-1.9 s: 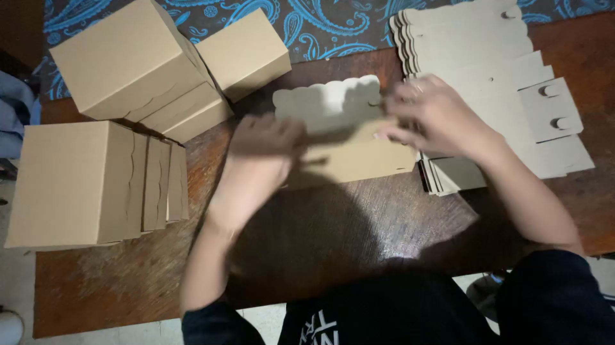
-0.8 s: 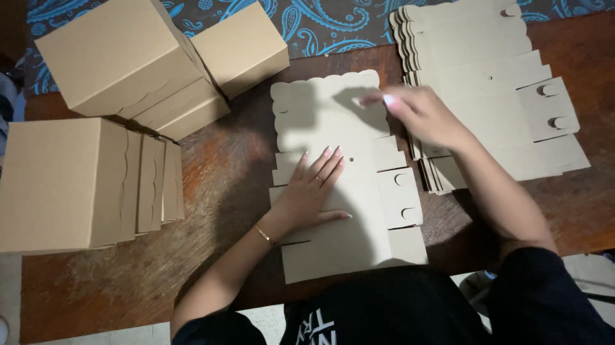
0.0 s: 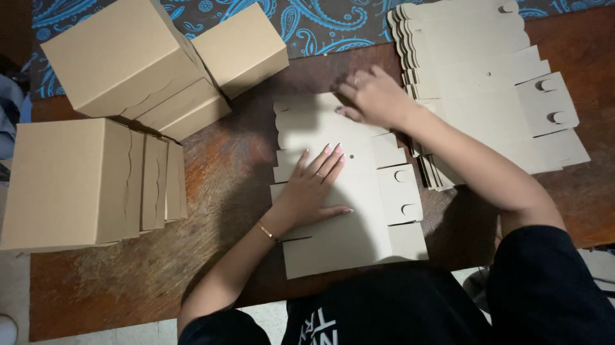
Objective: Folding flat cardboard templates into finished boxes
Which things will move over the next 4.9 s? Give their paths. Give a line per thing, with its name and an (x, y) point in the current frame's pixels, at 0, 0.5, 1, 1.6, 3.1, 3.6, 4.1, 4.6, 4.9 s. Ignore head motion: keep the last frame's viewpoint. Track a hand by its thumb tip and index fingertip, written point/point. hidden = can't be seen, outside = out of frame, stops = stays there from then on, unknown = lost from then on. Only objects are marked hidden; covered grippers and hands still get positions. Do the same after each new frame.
cardboard box template with scalloped edge: (342, 172) (342, 172) (341, 174) (342, 191) (347, 179) (345, 180) (341, 181) stops
left hand: (350, 213)/(346, 160) (337, 206)/(337, 143) (339, 151)/(318, 103) (291, 110)/(285, 108) (288, 111)/(283, 103) (292, 113)/(282, 107) (292, 113)/(284, 107) (298, 115)/(288, 95) (285, 109)/(293, 94)
right hand: (343, 113)/(342, 92) (337, 131)/(334, 97) (352, 113)/(349, 90) (357, 96)/(360, 96) (367, 92)/(368, 66) (365, 99)/(365, 77) (370, 99)/(362, 83) (360, 104)/(351, 80) (362, 104)/(346, 83)

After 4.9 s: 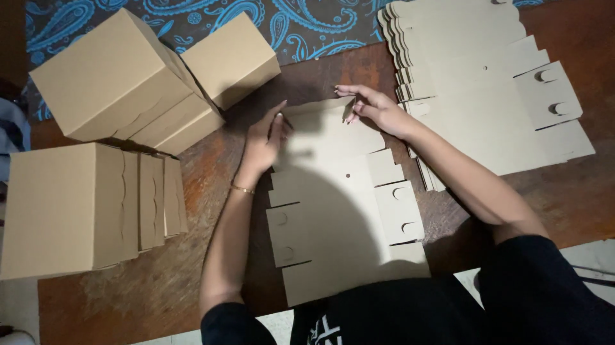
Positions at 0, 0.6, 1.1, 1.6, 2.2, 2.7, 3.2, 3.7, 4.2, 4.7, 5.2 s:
cardboard box template with scalloped edge: (337, 191) (345, 197) (347, 197) (343, 194) (340, 191) (338, 188) (338, 179) (337, 176) (336, 169) stops
left hand: (279, 119)/(286, 103) (291, 123)/(284, 122) (296, 119)/(285, 121) (271, 140)/(254, 129) (289, 140)/(280, 129) (324, 144)/(295, 112) (328, 135)/(300, 106) (334, 138)/(309, 101) (335, 133)/(308, 94) (335, 133)/(308, 94) (328, 126)/(308, 95)
right hand: (356, 109)/(339, 89) (343, 110)/(339, 104) (349, 105)/(348, 98) (366, 115)/(380, 95) (363, 120)/(358, 87) (333, 143)/(337, 105) (322, 147)/(332, 101) (321, 149)/(333, 99) (362, 135)/(376, 116) (348, 164)/(363, 117) (326, 166)/(338, 117)

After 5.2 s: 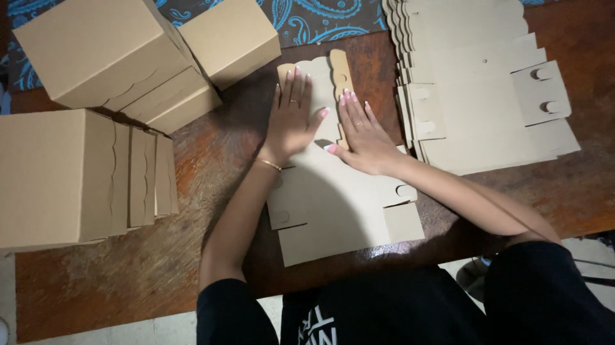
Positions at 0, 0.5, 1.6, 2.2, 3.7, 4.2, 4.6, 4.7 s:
left hand: (328, 112)/(309, 79) (271, 141)/(258, 113) (341, 167)/(309, 111) (338, 165)/(307, 108) (282, 200)/(278, 172) (335, 169)/(317, 127) stops
right hand: (325, 151)/(339, 103) (320, 153)/(337, 104) (320, 154)/(336, 104) (362, 143)/(383, 148) (336, 177)/(331, 137) (338, 170)/(336, 129) (342, 160)/(335, 130) (345, 157)/(337, 133)

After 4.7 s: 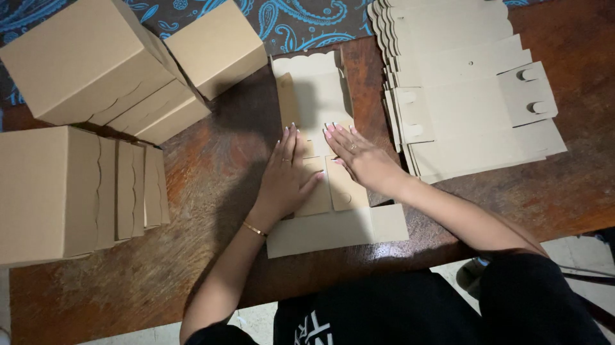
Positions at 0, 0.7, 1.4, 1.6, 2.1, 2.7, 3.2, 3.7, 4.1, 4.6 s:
left hand: (324, 175)/(302, 134) (323, 172)/(300, 133) (323, 172)/(300, 134) (317, 172)/(298, 132) (276, 243)/(278, 202) (337, 213)/(322, 172) (356, 217)/(337, 169) (334, 213)/(321, 176) (270, 120)/(253, 103) (267, 81)/(267, 65)
right hand: (335, 162)/(327, 139) (375, 204)/(379, 184) (357, 217)/(369, 157) (339, 226)/(341, 174) (343, 222)/(343, 172) (341, 226)/(340, 173) (336, 237)/(336, 175) (343, 233)/(341, 176) (353, 107)/(358, 92) (353, 73)/(337, 50)

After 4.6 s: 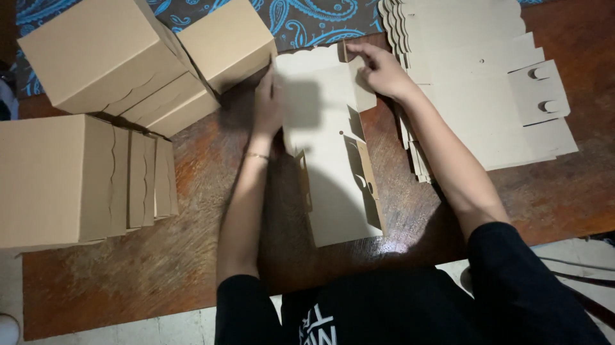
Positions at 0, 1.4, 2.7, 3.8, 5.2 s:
cardboard box template with scalloped edge: (328, 148) (335, 150) (302, 151) (308, 152) (348, 131)
left hand: (277, 77)/(278, 61) (272, 75)/(267, 60) (319, 72)/(313, 43) (332, 78)/(315, 52) (267, 58)/(275, 75)
right hand: (363, 69)/(348, 47) (345, 61)/(341, 42) (338, 64)/(340, 70) (338, 60)/(344, 67) (389, 20)/outside

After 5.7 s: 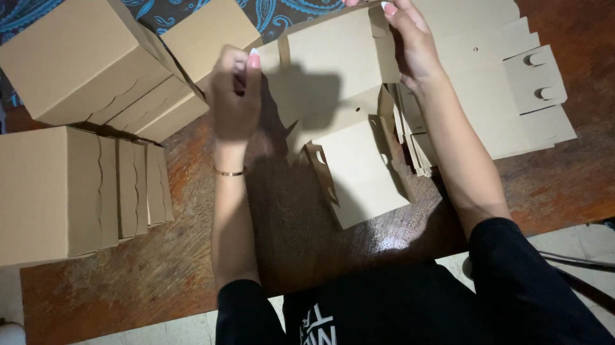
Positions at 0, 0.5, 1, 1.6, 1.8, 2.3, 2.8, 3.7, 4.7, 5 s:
cardboard box template with scalloped edge: (343, 127) (343, 130) (352, 132) (353, 133) (353, 133) (354, 133) (359, 127) (337, 132) stops
left hand: (255, 58)/(255, 78) (277, 61)/(289, 65) (313, 71)/(306, 74) (318, 75)/(308, 82) (320, 76)/(313, 82) (323, 78)/(314, 91) (332, 81)/(312, 92) (282, 80)/(273, 89) (280, 70)/(267, 54) (373, 187)/(360, 151)
right hand: (386, 8)/outside (372, 14)/(368, 24) (328, 67)/(328, 77) (345, 72)/(327, 86) (343, 70)/(337, 89) (339, 78)/(335, 91) (333, 80)/(331, 85) (312, 79)/(312, 84) (385, 31)/(388, 45) (361, 84)/(375, 87)

